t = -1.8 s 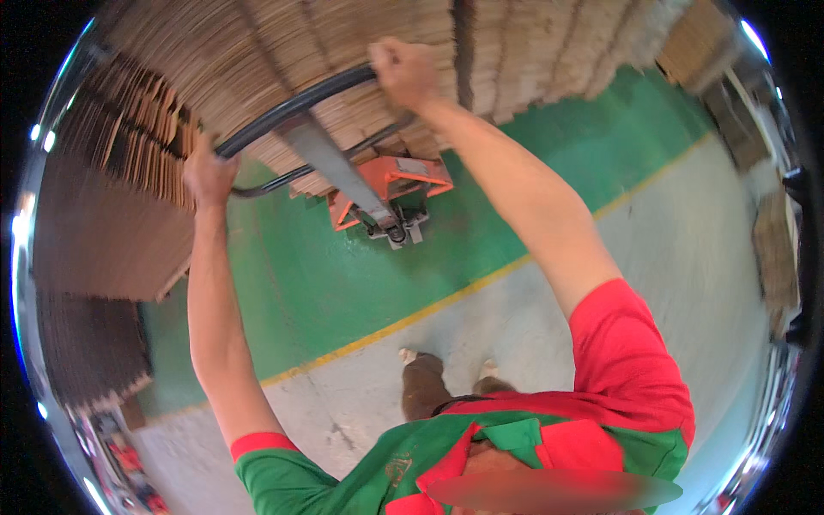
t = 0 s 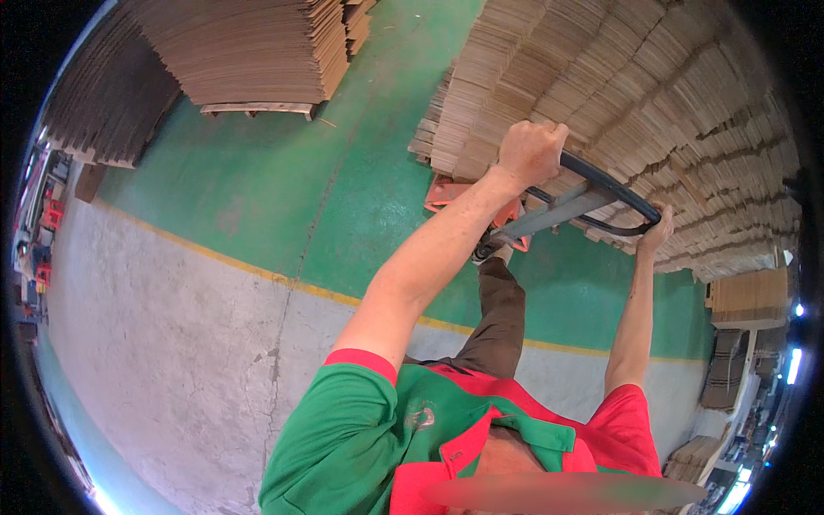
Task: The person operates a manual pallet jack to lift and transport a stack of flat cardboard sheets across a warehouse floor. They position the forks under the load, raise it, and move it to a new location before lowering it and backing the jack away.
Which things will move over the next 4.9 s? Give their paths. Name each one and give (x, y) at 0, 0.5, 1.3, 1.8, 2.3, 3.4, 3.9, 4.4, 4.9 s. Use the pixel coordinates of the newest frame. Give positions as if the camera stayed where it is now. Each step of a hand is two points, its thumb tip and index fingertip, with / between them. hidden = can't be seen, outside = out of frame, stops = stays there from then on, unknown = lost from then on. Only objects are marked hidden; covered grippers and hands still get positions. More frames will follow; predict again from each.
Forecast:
orange manual pallet jack: (474, 203) (443, 275) (562, 411) (555, 475) outside outside outside outside outside
left hand: (557, 144)/(557, 139) (518, 303)/(518, 294) (453, 463)/(452, 453) outside/(438, 510) outside outside outside outside outside
right hand: (672, 206)/(654, 202) (638, 333)/(627, 321) (515, 465)/(516, 464) outside/(496, 514) outside outside outside outside outside

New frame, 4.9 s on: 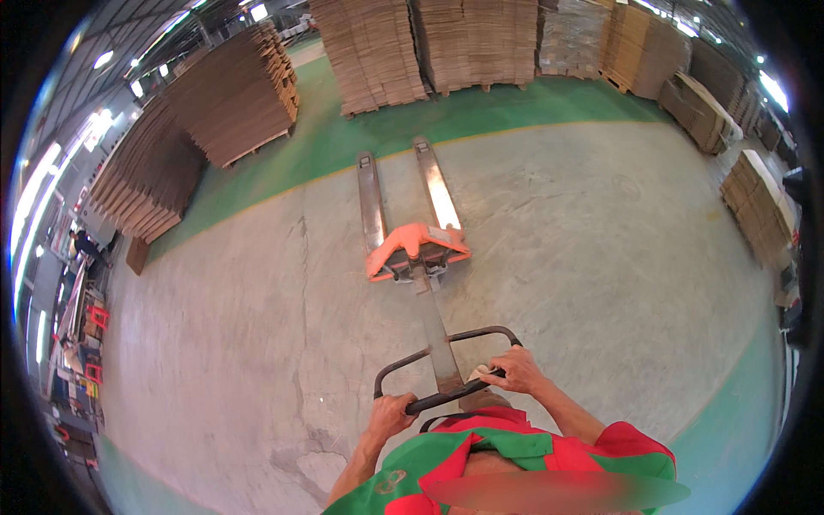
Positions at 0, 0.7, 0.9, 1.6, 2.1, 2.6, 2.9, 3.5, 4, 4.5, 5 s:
orange manual pallet jack: (416, 246) (371, 432) (375, 467) (383, 494) (270, 486) (241, 466) (250, 452) (329, 403) (470, 312) (495, 220) (475, 129)
left hand: (418, 411)/(413, 406) outside (343, 510)/(337, 505) (327, 509)/(309, 506) (254, 477)/(239, 472) (242, 434)/(229, 427) (251, 415)/(238, 406) (344, 349)/(330, 340) (479, 241)/(469, 231) (524, 167)/(522, 155) (527, 99)/(522, 88)
right hand: (482, 382)/(496, 375) outside/(464, 510) (447, 514)/(458, 506) outside outside outside outside (474, 444)/(482, 440) (612, 264)/(611, 265) (614, 143)/(607, 153) (567, 71)/(560, 77)

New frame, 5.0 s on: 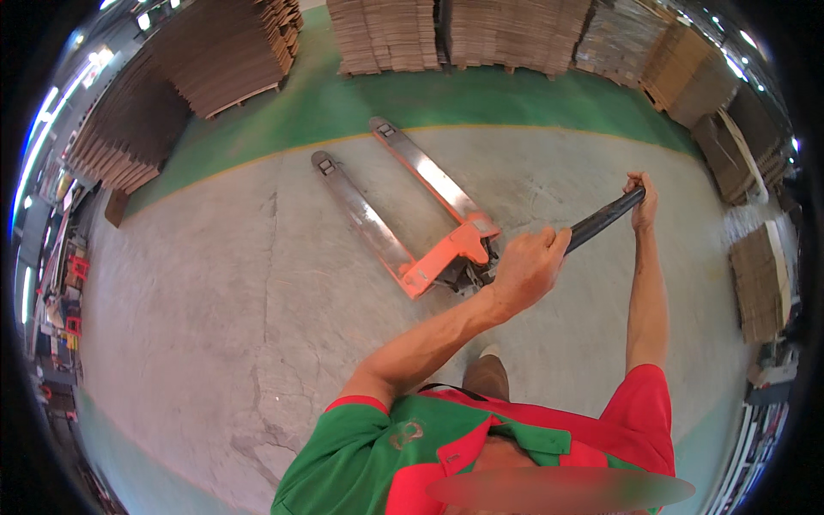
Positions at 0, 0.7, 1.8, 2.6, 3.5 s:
orange manual pallet jack: (453, 254) (493, 127) (365, 30) (284, 29) (226, 46)
left hand: (561, 258)/(562, 238) (499, 115)/(497, 101) (363, 23)/(359, 15) (263, 35)/(261, 30) (185, 65)/(183, 65)
right hand: (646, 173)/(629, 174) (548, 67)/(537, 76) outside/(385, 4) (288, 7)/(284, 15) (221, 37)/(220, 40)

